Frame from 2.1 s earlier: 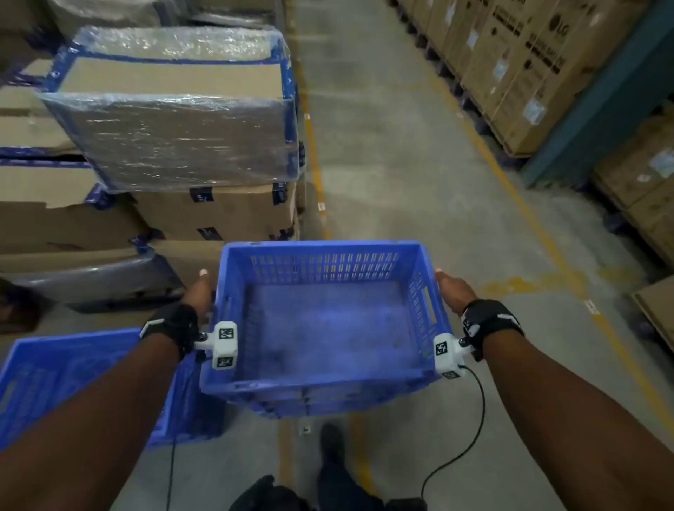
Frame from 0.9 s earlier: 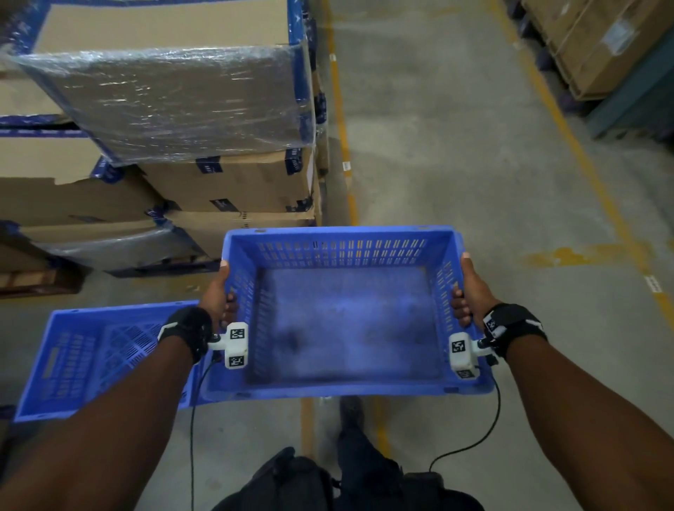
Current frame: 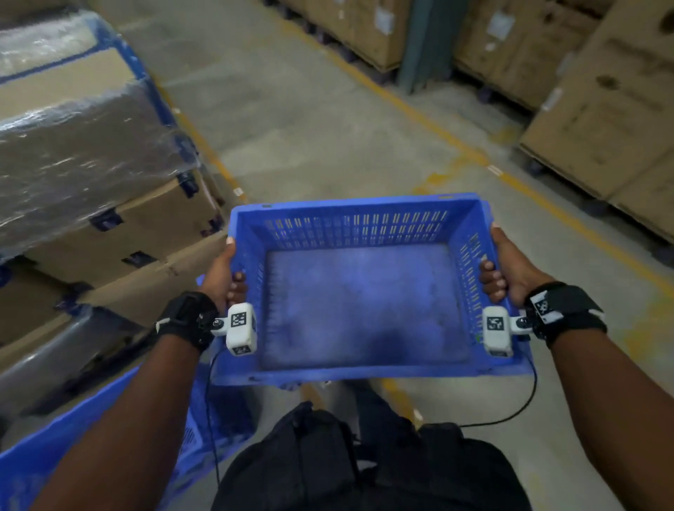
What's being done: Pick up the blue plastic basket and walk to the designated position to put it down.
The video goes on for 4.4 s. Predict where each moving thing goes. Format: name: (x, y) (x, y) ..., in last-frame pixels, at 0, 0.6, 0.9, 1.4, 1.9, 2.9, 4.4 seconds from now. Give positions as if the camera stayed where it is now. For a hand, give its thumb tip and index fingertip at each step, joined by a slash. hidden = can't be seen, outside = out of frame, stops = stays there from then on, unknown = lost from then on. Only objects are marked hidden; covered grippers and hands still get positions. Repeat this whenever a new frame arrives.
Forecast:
blue plastic basket with solid bottom: (363, 298) outside outside hidden hidden hidden hidden
left hand: (233, 237)/(236, 275) (567, 363)/(520, 392) outside unknown
right hand: (494, 216)/(492, 262) outside unknown

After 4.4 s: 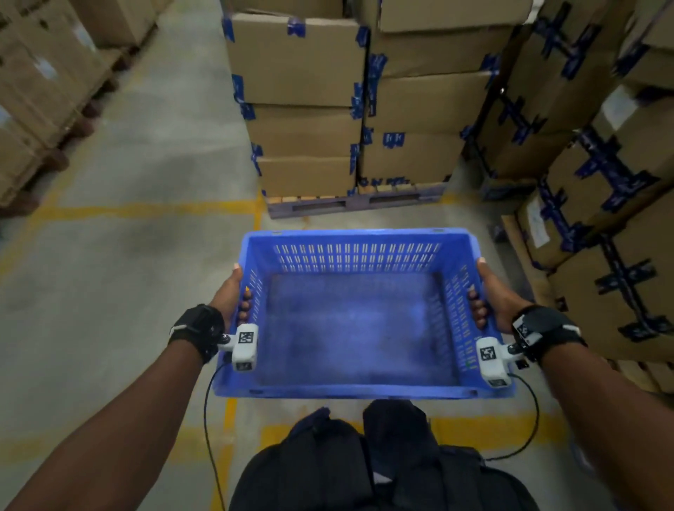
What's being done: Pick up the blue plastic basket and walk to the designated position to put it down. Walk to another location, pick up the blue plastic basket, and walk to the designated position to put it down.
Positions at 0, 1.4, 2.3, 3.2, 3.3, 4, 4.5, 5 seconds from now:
blue plastic basket with solid bottom: (360, 320) (350, 267) (351, 276) (340, 281) (340, 281) (340, 281) hidden hidden
left hand: (237, 261)/(247, 292) (301, 252)/(307, 263) (305, 261)/(310, 275) (276, 160)/(282, 163) (263, 158)/(270, 162) (144, 443)/(156, 427) unknown
right hand: (478, 254)/(477, 294) (389, 243)/(390, 260) (389, 253)/(388, 267) (373, 112)/(373, 129) (365, 102)/(363, 123) (181, 224)/(178, 252) outside unknown

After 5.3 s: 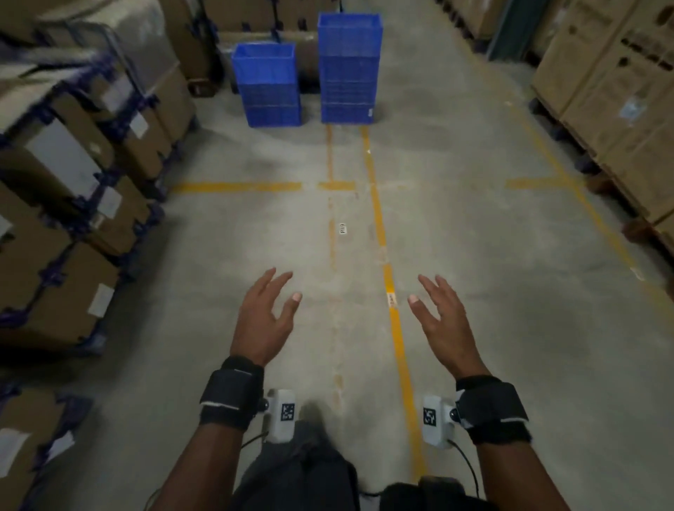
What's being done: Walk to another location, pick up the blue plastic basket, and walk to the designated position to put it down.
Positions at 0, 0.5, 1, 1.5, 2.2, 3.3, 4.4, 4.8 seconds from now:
left hand: (296, 294)/(292, 275) (331, 135)/(327, 128) (329, 61)/(326, 61) (315, 22)/(313, 27) outside (330, 6)/(326, 8) (322, 14)/(328, 26) (323, 1)/(326, 8)
right hand: (411, 298)/(419, 277) (402, 136)/(411, 124) (385, 60)/(391, 56) (360, 21)/(365, 18) outside (376, 9)/(383, 16) (381, 12)/(377, 26) (381, 1)/(381, 9)

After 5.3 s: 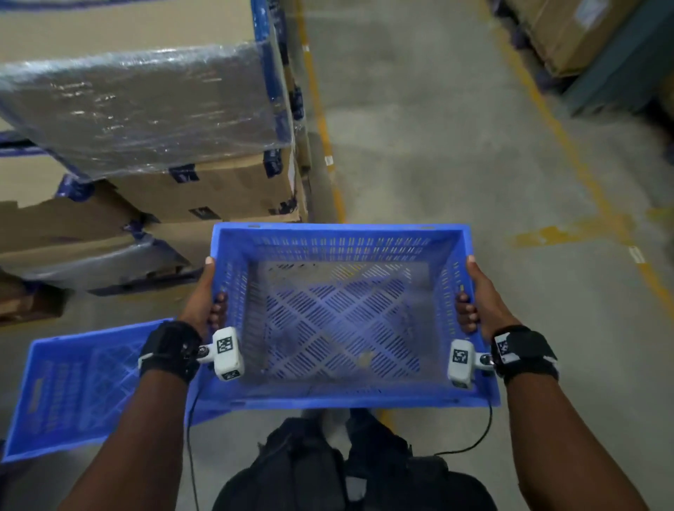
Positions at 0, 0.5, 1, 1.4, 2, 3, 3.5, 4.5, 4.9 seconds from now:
blue plastic basket with lattice bottom: (343, 319) (408, 353) outside outside outside hidden hidden hidden hidden
left hand: (212, 256)/(216, 297) (327, 214)/(310, 253) (594, 392)/(543, 409) outside outside unknown
right hand: (468, 254)/(468, 297) (624, 412)/(580, 456) outside unknown

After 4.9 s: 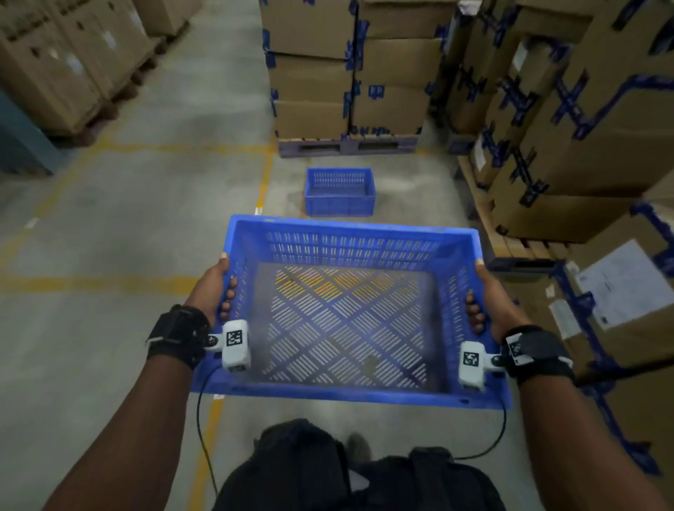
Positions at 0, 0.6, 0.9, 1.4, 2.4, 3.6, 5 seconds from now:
blue plastic basket with lattice bottom: (350, 318) (328, 150) (331, 120) (335, 93) (337, 147) (341, 159) (340, 164)
left hand: (226, 253)/(232, 284) (249, 109)/(254, 130) (262, 83)/(267, 102) (279, 69)/(284, 86) (300, 133)/(303, 143) (306, 148)/(310, 157) (307, 142)/(302, 148)
right hand: (475, 259)/(473, 302) (410, 116)/(407, 144) (401, 92)/(399, 114) (388, 69)/(387, 86) (372, 135)/(371, 145) (375, 147)/(373, 156) (374, 145)/(380, 152)

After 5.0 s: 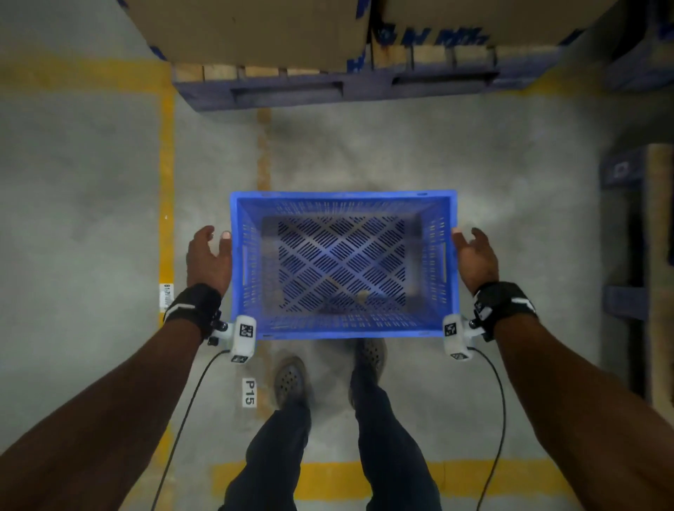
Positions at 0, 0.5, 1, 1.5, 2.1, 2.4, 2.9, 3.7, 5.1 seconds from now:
left hand: (225, 233)/(216, 233) outside unknown
right hand: (454, 230)/(466, 234) (540, 340)/outside unknown

